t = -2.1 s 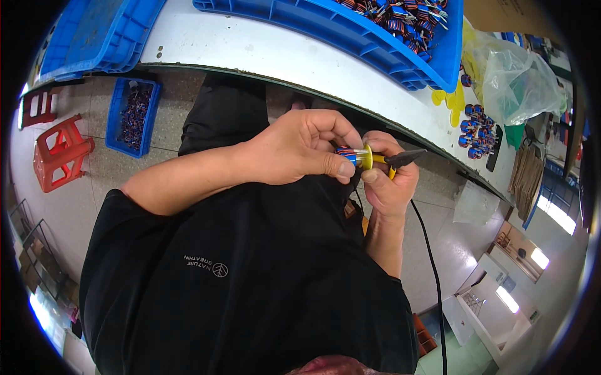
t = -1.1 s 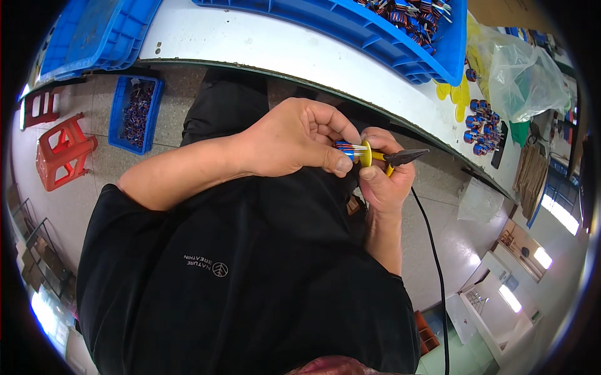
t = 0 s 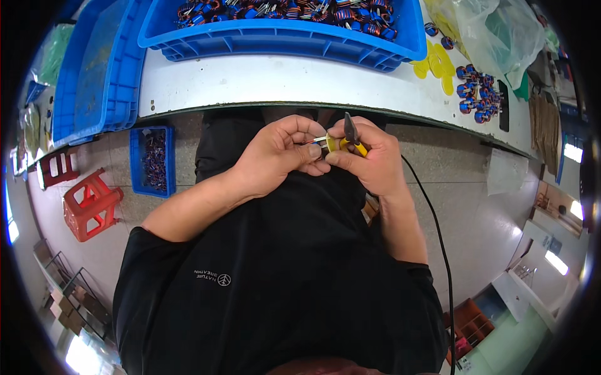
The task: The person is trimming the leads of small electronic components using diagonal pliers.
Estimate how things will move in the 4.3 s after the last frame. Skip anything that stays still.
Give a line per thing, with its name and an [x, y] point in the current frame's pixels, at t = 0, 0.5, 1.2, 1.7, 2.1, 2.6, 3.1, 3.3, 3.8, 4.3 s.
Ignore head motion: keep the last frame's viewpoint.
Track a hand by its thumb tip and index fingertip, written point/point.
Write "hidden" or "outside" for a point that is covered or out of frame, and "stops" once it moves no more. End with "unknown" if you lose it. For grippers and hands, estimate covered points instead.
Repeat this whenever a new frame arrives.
blue wire-wound toroidal inductor: [314, 147] [309, 140] [304, 130] [309, 138] [313, 142] [316, 148] [319, 151] [319, 151] [320, 147] [318, 153]
yellow round base plate: [330, 144] [324, 140] [340, 130] [330, 130] [332, 132] [333, 138] [336, 143] [336, 143] [336, 141] [330, 149]
yellow-handled pliers: [353, 138] [342, 137] [364, 130] [356, 131] [358, 135] [359, 140] [364, 145] [368, 145] [367, 144] [358, 156]
left hand: [319, 154]/[326, 140] [311, 143]/[319, 125] [312, 138]/[320, 121] [312, 145]/[320, 126] [310, 143]/[320, 130] [310, 143]/[323, 137] [311, 147]/[326, 143] [313, 143]/[328, 142] [315, 138]/[330, 140] [322, 146]/[326, 149]
right hand: [329, 162]/[332, 136] [322, 156]/[326, 132] [335, 148]/[339, 117] [327, 146]/[333, 116] [328, 152]/[332, 121] [328, 157]/[333, 128] [328, 161]/[336, 132] [327, 165]/[337, 136] [328, 160]/[338, 133] [328, 166]/[330, 141]

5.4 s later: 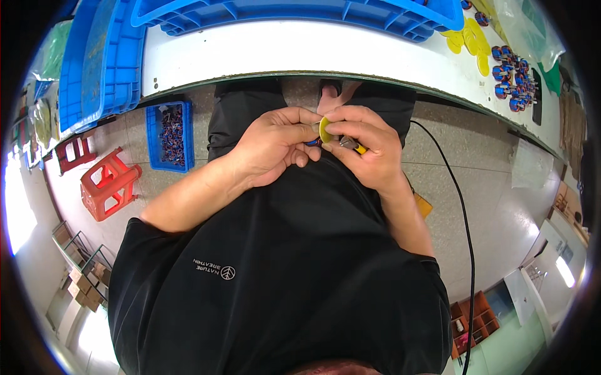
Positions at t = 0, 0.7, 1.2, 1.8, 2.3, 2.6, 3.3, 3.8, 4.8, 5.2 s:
blue wire-wound toroidal inductor: [313, 141] [310, 123] [310, 133] [316, 138] [316, 141] [312, 140] [309, 144] [321, 150] [325, 150] [320, 140]
yellow round base plate: [324, 130] [328, 130] [336, 131] [337, 148] [342, 141] [335, 144] [333, 148] [341, 143] [340, 143] [338, 136]
yellow-handled pliers: [351, 144] [350, 135] [365, 136] [364, 150] [368, 141] [360, 146] [355, 151] [361, 143] [359, 141] [358, 138]
left hand: [315, 129]/[323, 127] [322, 133]/[325, 125] [320, 138]/[327, 127] [321, 150]/[328, 134] [323, 150]/[329, 136] [321, 147]/[325, 139] [320, 149]/[324, 144] [319, 155]/[328, 140] [321, 148]/[331, 136] [310, 130]/[327, 128]
right hand: [328, 147]/[329, 130] [328, 143]/[333, 116] [326, 151]/[337, 123] [330, 165]/[338, 135] [335, 163]/[338, 132] [331, 161]/[333, 131] [332, 163]/[333, 135] [338, 162]/[339, 133] [336, 162]/[334, 131] [333, 153]/[332, 124]

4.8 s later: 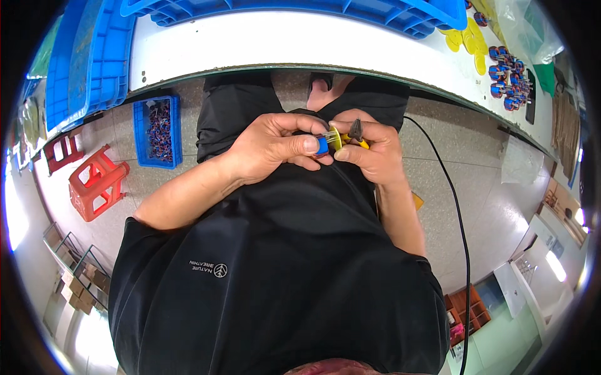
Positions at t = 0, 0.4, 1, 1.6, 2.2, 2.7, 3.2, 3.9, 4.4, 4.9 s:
blue wire-wound toroidal inductor: [320, 145] [316, 135] [308, 131] [307, 125] [304, 124] [300, 118] [303, 124] [302, 133] [302, 134] [303, 120]
yellow round base plate: [335, 139] [333, 131] [326, 128] [323, 121] [322, 121] [317, 112] [322, 111] [320, 117] stops
yellow-handled pliers: [355, 137] [354, 133] [348, 127] [345, 124] [343, 126] [345, 135] [332, 136] [330, 141] [334, 142] [339, 148]
left hand: [316, 144]/[326, 132] [306, 125]/[323, 123] [299, 119]/[315, 119] [297, 114]/[310, 111] [294, 112]/[306, 112] [295, 112]/[305, 110] [308, 137]/[308, 117] [307, 147]/[307, 125] [306, 150]/[309, 131] [307, 127]/[308, 115]
right hand: [331, 157]/[329, 127] [328, 148]/[328, 119] [322, 145]/[324, 118] [321, 140]/[326, 111] [319, 140]/[324, 109] [340, 149]/[335, 136] [342, 154]/[342, 164] [335, 155]/[335, 172] [338, 155]/[343, 174] [348, 164]/[345, 174]

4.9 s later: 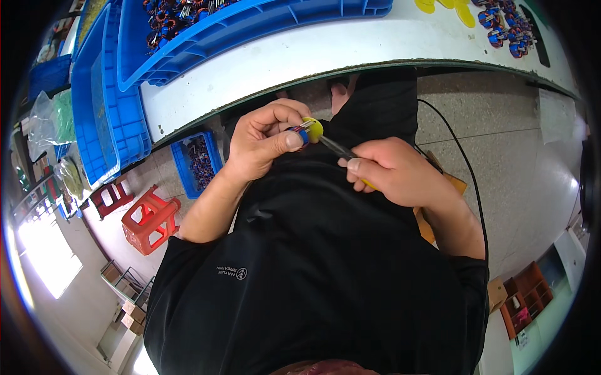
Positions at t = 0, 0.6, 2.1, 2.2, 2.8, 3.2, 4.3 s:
blue wire-wound toroidal inductor: [298, 136] [303, 148] [324, 164] [326, 166] [325, 163] [328, 161] [316, 155]
yellow round base plate: [314, 130] [320, 134] [337, 147] [339, 149] [339, 148] [340, 145] [329, 143]
yellow-handled pliers: [344, 153] [341, 133] [357, 151] [359, 154] [361, 151] [362, 147] [363, 161]
left hand: [302, 142]/[302, 130] [303, 152]/[304, 142] [323, 172]/[329, 153] [325, 173]/[332, 156] [326, 170]/[331, 154] [326, 170]/[329, 151] [318, 161]/[323, 145]
right hand: [355, 167]/[356, 177] [329, 149]/[332, 143] [348, 157]/[348, 148] [349, 159]/[349, 150] [348, 156]/[350, 148] [350, 157]/[351, 150] [365, 171]/[367, 170]

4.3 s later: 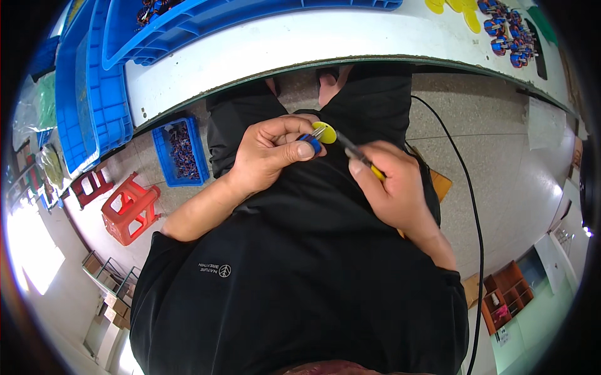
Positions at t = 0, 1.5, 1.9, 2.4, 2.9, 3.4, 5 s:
blue wire-wound toroidal inductor: [310, 144] [313, 146] [316, 147] [317, 141] [315, 139] [313, 145] [323, 138]
yellow round base plate: [324, 132] [329, 132] [330, 133] [331, 127] [328, 126] [326, 131] [334, 125]
yellow-handled pliers: [358, 153] [343, 155] [344, 155] [342, 152] [353, 128] [350, 132] [349, 136]
left hand: [311, 151]/[317, 135] [315, 160]/[317, 139] [320, 158]/[319, 140] [319, 147]/[319, 131] [312, 144]/[316, 130] [313, 153]/[316, 136] [324, 135]/[330, 132]
right hand: [360, 163]/[361, 163] [347, 171]/[349, 185] [347, 169]/[350, 188] [344, 167]/[345, 183] [337, 137]/[340, 132] [333, 142]/[337, 140] [341, 138]/[343, 131]

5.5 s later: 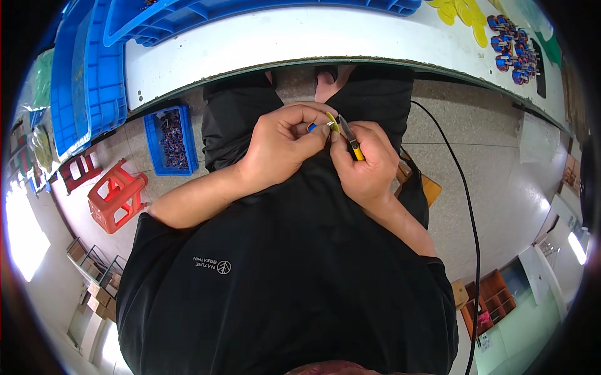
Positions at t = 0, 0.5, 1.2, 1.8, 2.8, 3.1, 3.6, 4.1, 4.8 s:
blue wire-wound toroidal inductor: [314, 129] [318, 145] [316, 143] [318, 146] [316, 152] stops
yellow round base plate: [333, 123] [333, 136] [334, 135] [334, 136] [333, 143] [332, 144] [330, 142] stops
left hand: [324, 133]/[330, 131] [323, 132]/[328, 133] [321, 127]/[328, 131] [323, 131]/[328, 133] [324, 137]/[327, 142] [325, 142]/[327, 146] [325, 143]/[325, 143] [320, 142]/[323, 138] [322, 142]/[325, 143]
right hand: [339, 139]/[343, 132] [330, 148]/[331, 121] [326, 150]/[331, 127] [328, 151]/[331, 128] [328, 155]/[330, 136] stops

